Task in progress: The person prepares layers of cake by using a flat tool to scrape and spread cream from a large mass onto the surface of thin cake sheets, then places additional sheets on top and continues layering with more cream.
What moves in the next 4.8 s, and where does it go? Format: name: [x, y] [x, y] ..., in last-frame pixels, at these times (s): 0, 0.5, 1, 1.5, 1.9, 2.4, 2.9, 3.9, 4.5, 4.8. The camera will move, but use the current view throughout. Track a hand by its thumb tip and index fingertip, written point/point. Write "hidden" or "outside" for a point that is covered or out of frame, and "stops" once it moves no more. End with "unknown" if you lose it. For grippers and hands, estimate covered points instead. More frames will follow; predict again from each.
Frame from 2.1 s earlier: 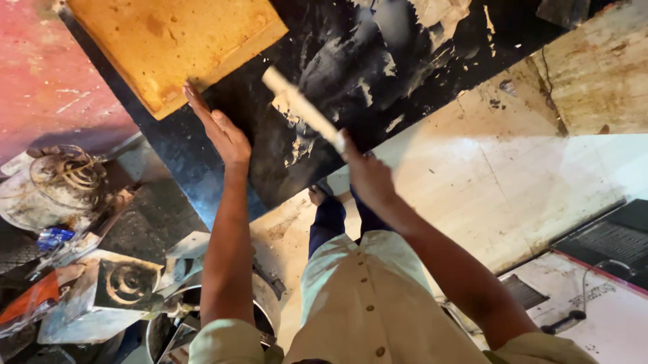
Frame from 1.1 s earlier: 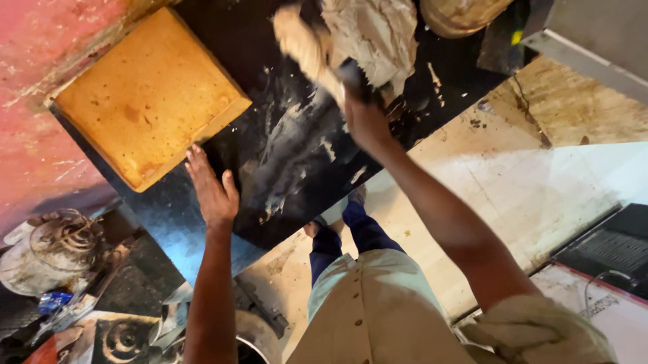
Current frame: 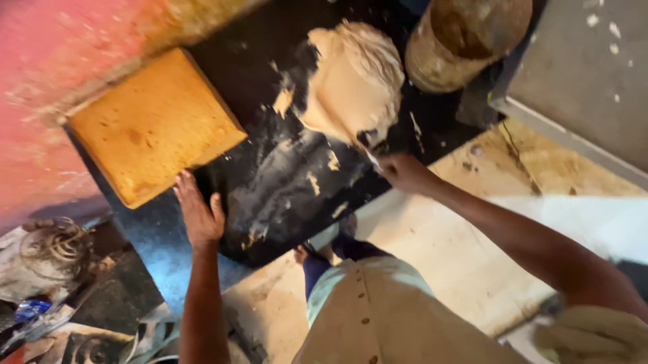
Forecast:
long metal cake knife: [369, 155] [407, 121] [376, 124] [380, 141] [365, 149] [381, 166] [391, 152] [399, 158] [335, 194] [342, 226]
left hand: [216, 190]/[185, 170] [210, 203]/[174, 185] [203, 210]/[170, 190] [205, 185]/[175, 164] [205, 186]/[174, 168] [207, 189]/[175, 170] [208, 189]/[175, 172] [205, 182]/[174, 164] stops
right hand: [382, 164]/[375, 158] [404, 136]/[402, 134] [396, 146]/[392, 138] [393, 179]/[392, 161] [369, 165]/[367, 156] [398, 180]/[393, 174] [401, 172]/[397, 156] [403, 180]/[406, 156] [349, 218]/[347, 195] [366, 241]/[355, 220]

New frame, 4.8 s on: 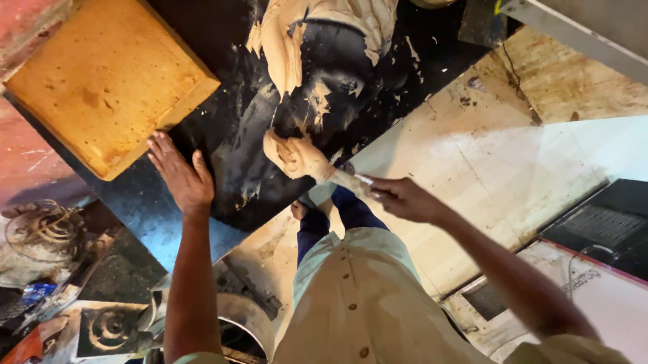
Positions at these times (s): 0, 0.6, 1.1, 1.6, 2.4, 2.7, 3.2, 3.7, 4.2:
long metal cake knife: [349, 181] [395, 64] [318, 94] [350, 165] [351, 120] [325, 133] [308, 108] [432, 102] [306, 174]
right hand: [376, 194]/[363, 173] [413, 100]/[397, 62] [338, 112]/[327, 88] [382, 177]/[373, 175] [368, 157]/[365, 132] [347, 156]/[340, 134] [335, 127]/[327, 104] [440, 133]/[439, 118] [321, 201]/[320, 174]

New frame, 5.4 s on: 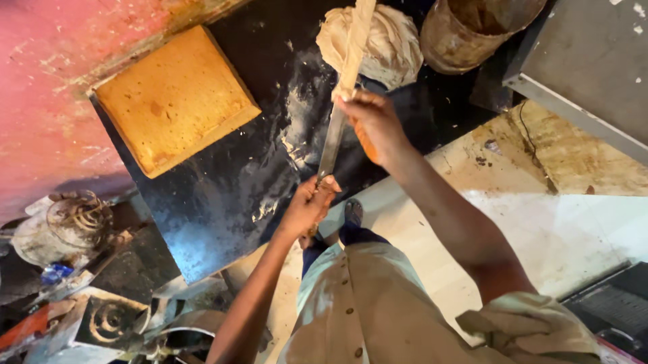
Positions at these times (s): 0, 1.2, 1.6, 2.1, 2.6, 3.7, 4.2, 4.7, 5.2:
long metal cake knife: [339, 113] [263, 135] [276, 118] [292, 111] [267, 81] [309, 153] [313, 167] [290, 162] [283, 160]
rectangular golden sponge cake: [175, 100] [175, 100] [175, 100] [171, 87] [186, 96] [198, 156] stops
left hand: [331, 181]/[336, 192] [293, 227]/[291, 219] [280, 201]/[278, 182] [128, 128]/[118, 134] [137, 133]/[141, 132] [190, 194]/[147, 175] [233, 156]/[215, 126] [241, 132]/[229, 111] [238, 134]/[228, 111]
right hand: [343, 101]/[342, 97] [356, 168]/[363, 152] [294, 159]/[294, 163] [278, 70]/[276, 71] [257, 99]/[259, 97] [306, 207]/[319, 174] [319, 221]/[317, 203] [305, 198]/[302, 178] [298, 196]/[295, 177]

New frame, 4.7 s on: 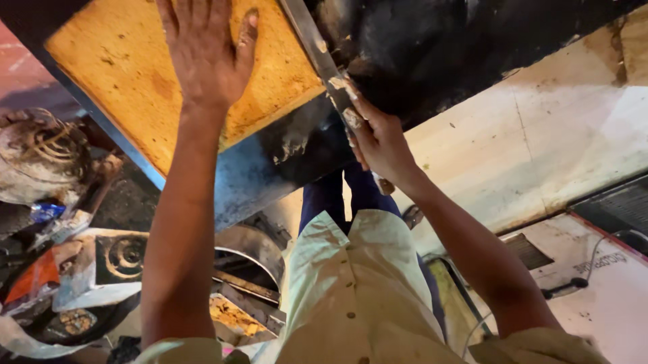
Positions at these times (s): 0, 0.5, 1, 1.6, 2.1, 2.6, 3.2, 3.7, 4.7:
long metal cake knife: [326, 69] [317, 66] [312, 61] [322, 114] [297, 117] [280, 127] [242, 147] [217, 158] [193, 167]
left hand: [250, 20]/outside [246, 25]/outside [241, 19]/outside [249, 36]/outside [237, 35]/outside [221, 35]/outside [145, 81]/[96, 32] [136, 75]/[90, 27] [92, 77]/[28, 49]
right hand: [351, 121]/[345, 92] [343, 120]/[335, 91] [338, 126]/[333, 93] [336, 154]/[335, 127] [309, 156]/[306, 135] [285, 159]/[281, 139] [246, 183]/[241, 163] [230, 199]/[225, 175] [198, 200]/[190, 180]

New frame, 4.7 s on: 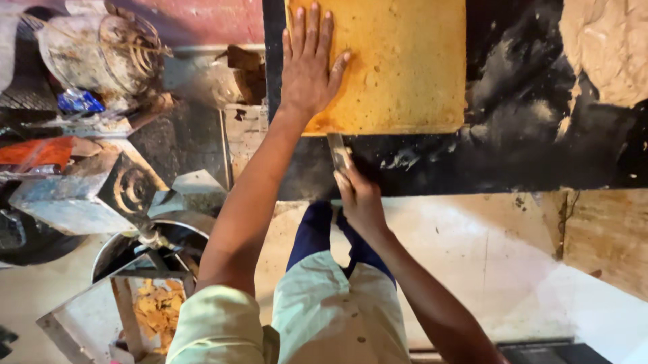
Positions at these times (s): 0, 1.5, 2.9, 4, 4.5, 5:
long metal cake knife: [337, 150] [348, 185] [402, 195] [540, 220] hidden hidden
rectangular golden sponge cake: [377, 59] [377, 59] [399, 2] outside stops
left hand: [344, 53]/[324, 11] [298, 161]/[267, 129] [348, 4]/outside [402, 206]/[412, 185] [395, 216]/[387, 206] [403, 208]/[393, 195]
right hand: [339, 175]/[340, 157] [415, 222]/[401, 199] [500, 2]/outside [515, 231]/[530, 214] unknown

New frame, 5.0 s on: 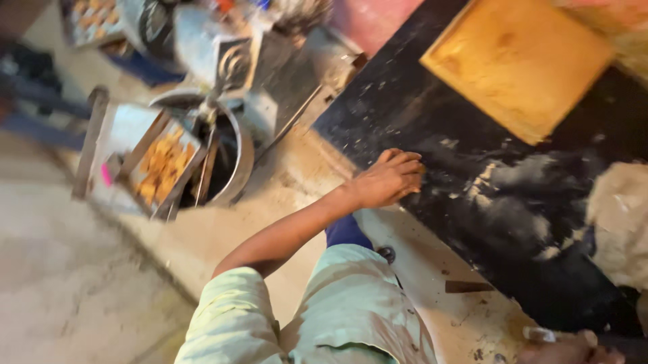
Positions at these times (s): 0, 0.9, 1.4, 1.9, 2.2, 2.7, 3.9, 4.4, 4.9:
rectangular golden sponge cake: [518, 59] [518, 59] [518, 59] [518, 59] [518, 59] [518, 59] hidden hidden [431, 102]
flat rectangular metal sheet: hidden outside outside outside outside outside [440, 54] stops
left hand: [420, 197]/[419, 186] [527, 247]/[564, 229] [521, 296]/[555, 278] [515, 296]/[550, 273] [526, 310]/[563, 291] [496, 299]/[507, 248] unknown

